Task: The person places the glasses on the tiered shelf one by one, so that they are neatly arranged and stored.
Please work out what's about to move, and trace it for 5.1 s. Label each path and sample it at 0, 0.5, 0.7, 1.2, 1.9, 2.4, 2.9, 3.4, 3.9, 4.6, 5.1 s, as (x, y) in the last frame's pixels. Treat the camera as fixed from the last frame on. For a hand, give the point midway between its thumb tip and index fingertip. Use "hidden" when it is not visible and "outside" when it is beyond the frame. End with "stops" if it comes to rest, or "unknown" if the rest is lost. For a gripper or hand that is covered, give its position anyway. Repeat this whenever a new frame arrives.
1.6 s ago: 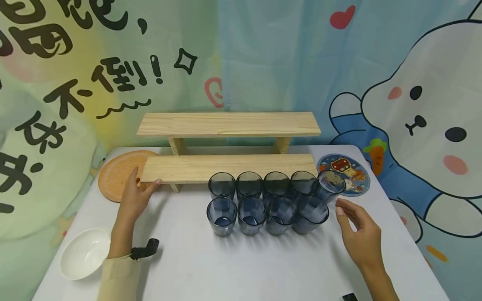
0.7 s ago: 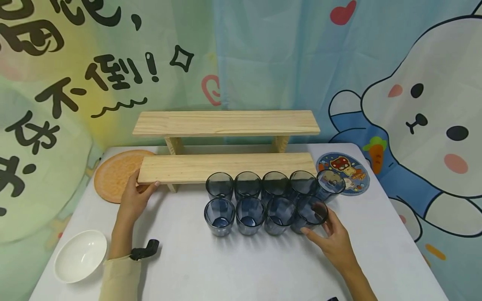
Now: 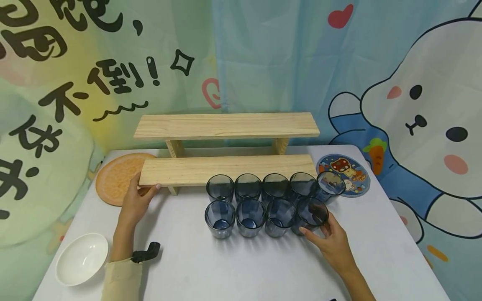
blue drinking glass: (310, 217) (316, 219) (322, 215) (334, 186) (328, 124) (313, 108) stops
right hand: (310, 214) (316, 215) (321, 212) (333, 186) (329, 124) (316, 109) (312, 108) (330, 102) (347, 141) (301, 208) (284, 212)

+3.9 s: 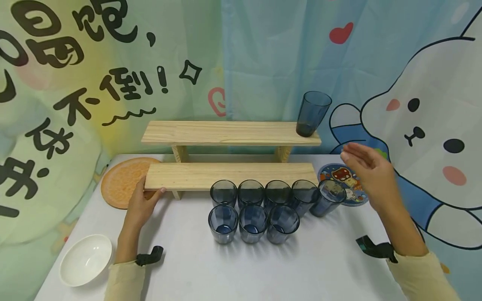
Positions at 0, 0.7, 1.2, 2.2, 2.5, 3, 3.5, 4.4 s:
blue drinking glass: (282, 225) (282, 225) (283, 225) (283, 225) (283, 225) (295, 219) (310, 174) (290, 116)
right hand: (348, 149) (302, 214) (286, 218) (284, 219) (284, 219) (295, 211) (313, 169) (293, 113)

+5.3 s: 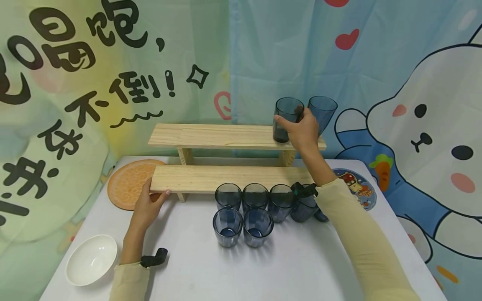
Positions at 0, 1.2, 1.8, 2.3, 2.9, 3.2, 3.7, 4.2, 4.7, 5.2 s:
blue drinking glass: (258, 227) (258, 227) (258, 227) (258, 228) (258, 228) (258, 228) (258, 228) (261, 230) (274, 207) (278, 161)
right hand: (290, 115) (294, 129) (273, 205) (262, 220) (263, 220) (263, 221) (262, 220) (263, 222) (278, 199) (282, 152)

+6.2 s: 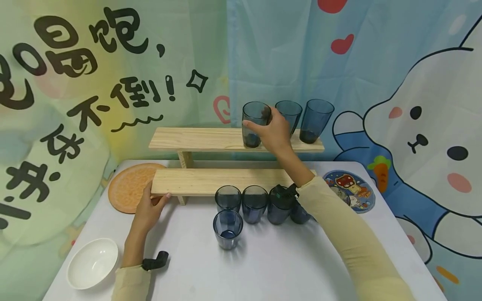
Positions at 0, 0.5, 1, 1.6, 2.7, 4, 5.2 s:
blue drinking glass: (227, 229) (227, 229) (227, 229) (227, 229) (227, 229) (228, 229) (229, 198)
right hand: (259, 118) (256, 116) (258, 112) (262, 117) (251, 206) (233, 223) (235, 190)

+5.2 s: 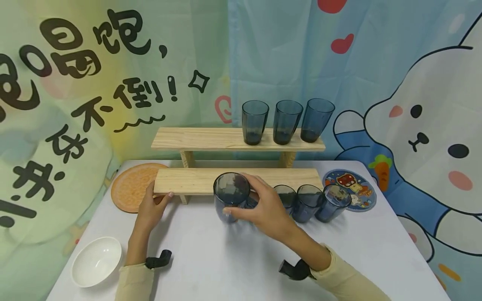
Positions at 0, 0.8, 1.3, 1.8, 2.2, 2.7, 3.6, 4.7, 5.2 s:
blue drinking glass: (231, 196) (231, 134) (221, 121) stops
right hand: (237, 189) (238, 125) (226, 112) (222, 111) (223, 109) (225, 113) (280, 145) (339, 191) (338, 195)

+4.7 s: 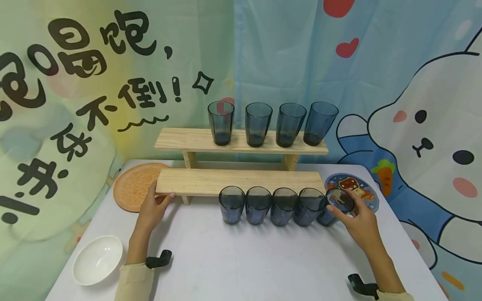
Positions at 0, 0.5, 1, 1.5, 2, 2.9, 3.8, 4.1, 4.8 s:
blue drinking glass: (335, 207) (335, 207) (335, 207) (352, 189) (326, 165) (209, 155) (175, 123) stops
right hand: (342, 195) (341, 198) (338, 200) (356, 181) (328, 158) (216, 145) (183, 113) (182, 107) (185, 108)

